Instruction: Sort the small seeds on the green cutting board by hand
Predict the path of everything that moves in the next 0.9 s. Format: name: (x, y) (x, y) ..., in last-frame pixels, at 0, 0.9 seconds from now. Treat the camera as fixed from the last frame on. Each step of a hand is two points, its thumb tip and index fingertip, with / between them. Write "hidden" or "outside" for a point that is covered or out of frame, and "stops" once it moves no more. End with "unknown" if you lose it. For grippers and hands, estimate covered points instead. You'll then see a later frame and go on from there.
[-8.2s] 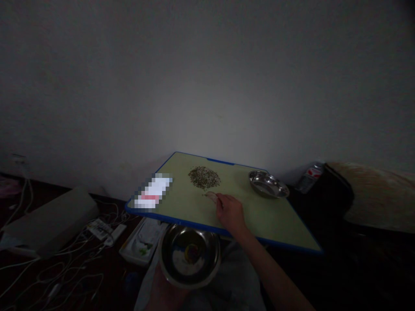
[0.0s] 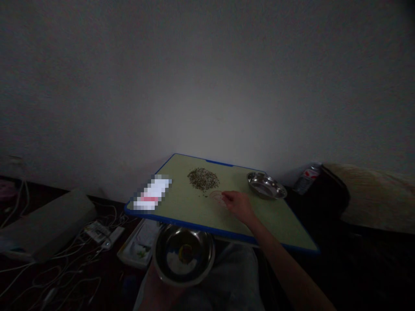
small clear plastic scraper: (217, 195) (202, 195)
left hand: (191, 268)/(185, 242) (194, 263)/(181, 234)
right hand: (224, 197)/(219, 196) (208, 195)/(204, 195)

